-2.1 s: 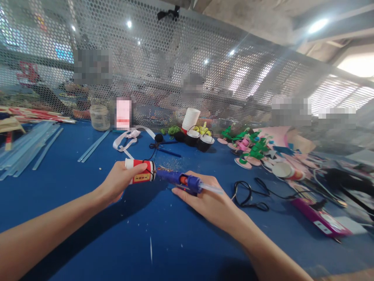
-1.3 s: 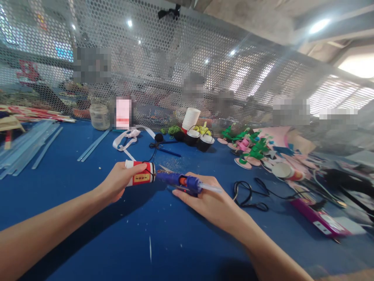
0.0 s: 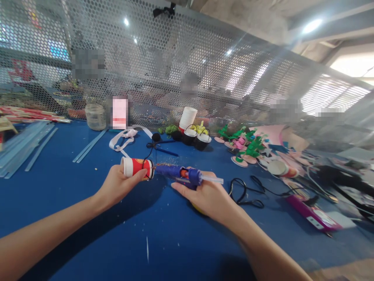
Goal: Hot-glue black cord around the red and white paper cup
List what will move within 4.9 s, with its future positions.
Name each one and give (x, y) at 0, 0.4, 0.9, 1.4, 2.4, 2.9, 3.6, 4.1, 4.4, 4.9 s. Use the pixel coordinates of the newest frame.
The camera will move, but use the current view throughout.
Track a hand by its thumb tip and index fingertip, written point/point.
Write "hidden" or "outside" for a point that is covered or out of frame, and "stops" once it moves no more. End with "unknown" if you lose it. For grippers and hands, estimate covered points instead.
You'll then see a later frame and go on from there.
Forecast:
red and white paper cup: (137, 169) (138, 169) (139, 171) (139, 170) (136, 170) (135, 170) (137, 170) (142, 175) stops
blue hot glue gun: (183, 175) (184, 173) (185, 173) (186, 173) (179, 182) (191, 158) (195, 163) (197, 166) stops
black cord: (147, 158) (148, 159) (150, 160) (151, 161) (148, 159) (147, 159) (148, 158) (146, 162) (152, 161) (159, 165)
left hand: (148, 172)/(144, 180) (148, 176)/(142, 184) (148, 177)/(142, 185) (149, 177)/(141, 186) (145, 168)/(145, 173) (143, 165)/(143, 169) (146, 170)/(144, 175) (151, 180)/(150, 185) (151, 177)/(151, 180) (152, 176)/(151, 176)
right hand: (174, 183)/(177, 183) (174, 181)/(175, 179) (175, 181)/(177, 181) (176, 182)/(177, 180) (172, 190)/(179, 195) (182, 169)/(187, 174) (168, 153)/(171, 164) (142, 170)/(142, 168) (146, 166)/(151, 168) (155, 156)/(159, 161)

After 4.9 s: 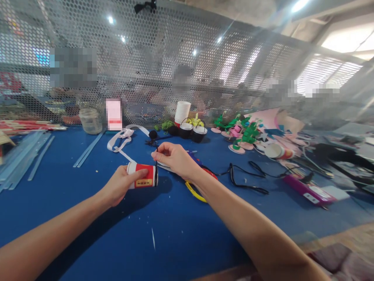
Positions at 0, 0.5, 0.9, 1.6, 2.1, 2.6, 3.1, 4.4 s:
right hand: (151, 153)/(157, 157) (152, 153)/(158, 157) (152, 153)/(159, 157) (152, 155)/(158, 159) (152, 158)/(157, 161) (151, 160)/(157, 163) (151, 160)/(159, 165) (165, 162)/(162, 167)

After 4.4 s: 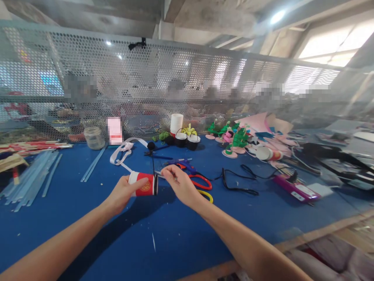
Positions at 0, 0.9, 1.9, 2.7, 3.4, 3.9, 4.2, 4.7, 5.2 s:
red and white paper cup: (143, 184) (145, 190) (138, 186) (137, 189) stops
blue hot glue gun: (185, 164) (185, 164) (169, 172) (171, 188) (170, 192) (172, 191) (173, 187) (173, 190) (174, 187)
black cord: (154, 173) (147, 179) (139, 175) (137, 178) stops
left hand: (151, 179)/(149, 182) (152, 188)/(149, 193) (143, 182)/(143, 188) (144, 183)/(139, 190) (144, 182)/(141, 190) (145, 182)/(143, 191) (145, 184)/(141, 192) stops
right hand: (162, 173)/(160, 177) (156, 179)/(154, 171) (171, 183)/(169, 177) (169, 198)/(168, 196) (170, 199)/(176, 202) (172, 199)/(178, 202) (172, 194)/(176, 200) (173, 198)/(177, 203) (173, 197)/(179, 202)

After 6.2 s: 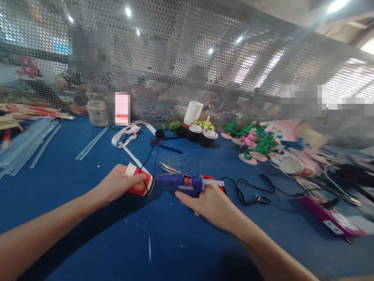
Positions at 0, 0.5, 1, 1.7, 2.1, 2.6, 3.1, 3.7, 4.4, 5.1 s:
blue hot glue gun: (185, 183) (185, 185) (185, 187) (188, 185) (184, 186) (182, 191) (182, 195) (182, 198) (185, 185) (184, 179)
right hand: (178, 193)/(188, 201) (178, 196)/(185, 203) (180, 196)/(188, 204) (181, 197)/(188, 204) (178, 195)/(188, 205) (179, 198)/(187, 205) (179, 202)/(186, 210) (180, 204)/(189, 214) (181, 195)/(190, 202) (179, 189)/(184, 198)

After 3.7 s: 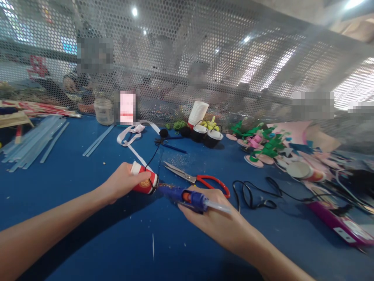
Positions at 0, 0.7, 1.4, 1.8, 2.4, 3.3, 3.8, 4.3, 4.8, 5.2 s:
blue hot glue gun: (187, 197) (191, 183) (190, 177) (189, 180) (188, 181) (189, 191) (198, 172) (201, 153) (209, 164) (209, 164)
black cord: (146, 167) (147, 168) (148, 167) (148, 166) (148, 166) (147, 167) (146, 163) (145, 161) (149, 163) (157, 163)
left hand: (153, 174)/(145, 183) (154, 175)/(143, 186) (153, 175)/(143, 185) (154, 175)/(145, 186) (153, 175)/(145, 185) (153, 174)/(147, 183) (152, 169)/(152, 175) (152, 166)/(151, 173) (154, 174)/(152, 181) (156, 174)/(151, 181)
right hand: (184, 202)/(193, 212) (185, 194)/(194, 201) (183, 187)/(188, 197) (183, 190)/(188, 197) (184, 191)/(192, 200) (185, 200)/(196, 207) (187, 186)/(191, 190) (197, 156)/(201, 162) (162, 159)/(165, 170) (153, 158)/(155, 161)

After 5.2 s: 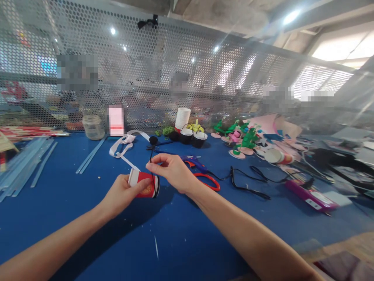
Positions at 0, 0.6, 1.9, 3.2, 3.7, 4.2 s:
black cord: (151, 169) (159, 170) (159, 172) (153, 170) stops
left hand: (152, 180)/(149, 188) (153, 180)/(150, 185) (153, 182)/(148, 189) (148, 174)/(146, 176) (146, 171)/(145, 173) (147, 173)/(146, 175)
right hand: (147, 166)/(150, 168) (156, 157)/(159, 161) (154, 165)/(159, 169) (156, 176)/(154, 181) stops

